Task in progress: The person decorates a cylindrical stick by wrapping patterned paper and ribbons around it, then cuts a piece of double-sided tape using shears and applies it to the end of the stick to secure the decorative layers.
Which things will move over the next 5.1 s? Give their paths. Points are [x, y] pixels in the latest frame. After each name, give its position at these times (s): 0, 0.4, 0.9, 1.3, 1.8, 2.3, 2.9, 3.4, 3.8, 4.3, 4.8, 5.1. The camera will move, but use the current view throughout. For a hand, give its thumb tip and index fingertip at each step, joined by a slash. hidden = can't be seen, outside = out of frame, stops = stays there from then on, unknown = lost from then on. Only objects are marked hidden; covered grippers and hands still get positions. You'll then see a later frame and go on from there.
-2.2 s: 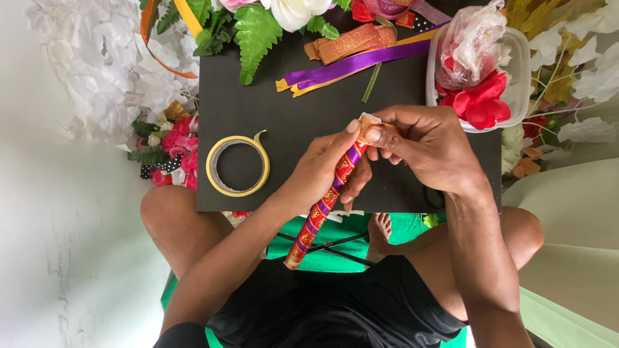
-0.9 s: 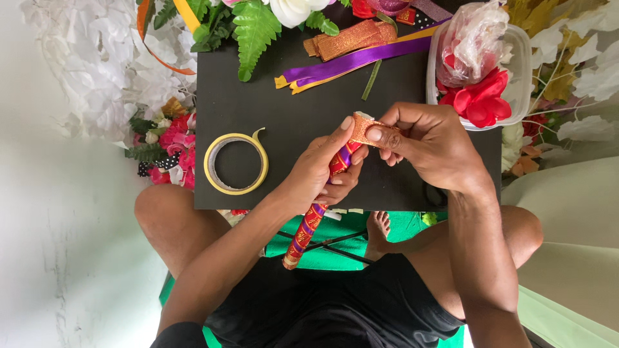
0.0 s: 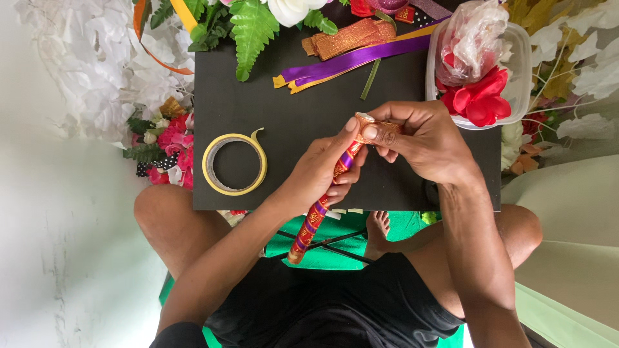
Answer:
left hand: [349, 121]/[363, 165] [340, 114]/[350, 162] [339, 114]/[348, 165] [341, 120]/[349, 169] [350, 121]/[356, 166] [340, 113]/[345, 163] [337, 115]/[345, 168] [348, 117]/[360, 166] [337, 113]/[348, 162] [337, 114]/[346, 167] [348, 115]/[363, 169] [349, 120]/[356, 161]
right hand: [363, 132]/[361, 131] [366, 132]/[373, 141] [365, 130]/[372, 140] [364, 140]/[360, 136] [361, 131]/[361, 134] [368, 131]/[374, 137] [362, 135]/[355, 120] [360, 130]/[358, 130] [367, 127]/[371, 134] [366, 131]/[373, 139] [368, 135]/[364, 135] [362, 129]/[362, 133]

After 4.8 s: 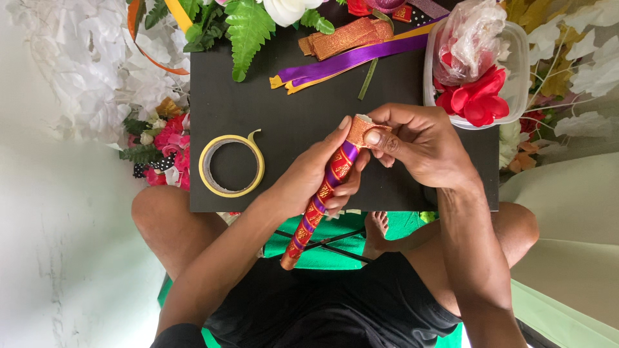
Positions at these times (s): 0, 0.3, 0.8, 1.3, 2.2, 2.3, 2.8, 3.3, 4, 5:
red and purple wrapped stick: [326, 192] [323, 184] [320, 188] [322, 193] [327, 193] [327, 189] [321, 199] [327, 194] [321, 195] [335, 206]
orange glitter ribbon strip: [365, 131] [362, 125] [358, 124] [359, 131] [364, 132] [365, 131] [363, 135] [368, 133] [355, 128] [373, 140]
left hand: [345, 116]/[361, 170] [346, 121]/[354, 162] [335, 116]/[345, 162] [337, 118]/[343, 170] [341, 118]/[367, 167] [347, 123]/[365, 170] [346, 125]/[349, 174] [355, 139]/[370, 165] [347, 133]/[361, 160] [374, 142]/[378, 168]
right hand: [366, 136]/[361, 135] [359, 130]/[360, 134] [362, 131]/[367, 138] [363, 137]/[370, 144] [362, 138]/[358, 129] [359, 139]/[356, 132] [363, 140]/[367, 139] [366, 142]/[373, 141] [368, 214]/[366, 219] [386, 152]/[387, 156]

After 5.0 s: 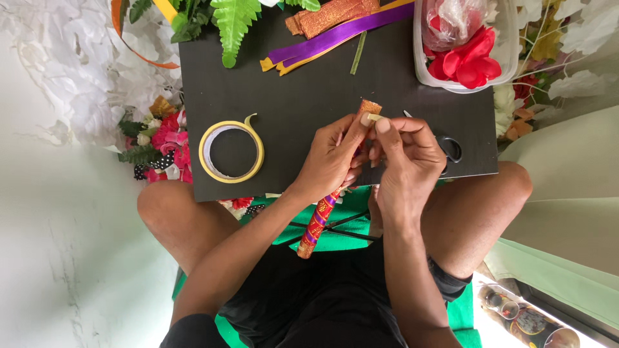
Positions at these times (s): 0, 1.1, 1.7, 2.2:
left hand: [370, 110]/[376, 137] [371, 112]/[384, 140] [370, 111]/[377, 145] [366, 117]/[374, 158]

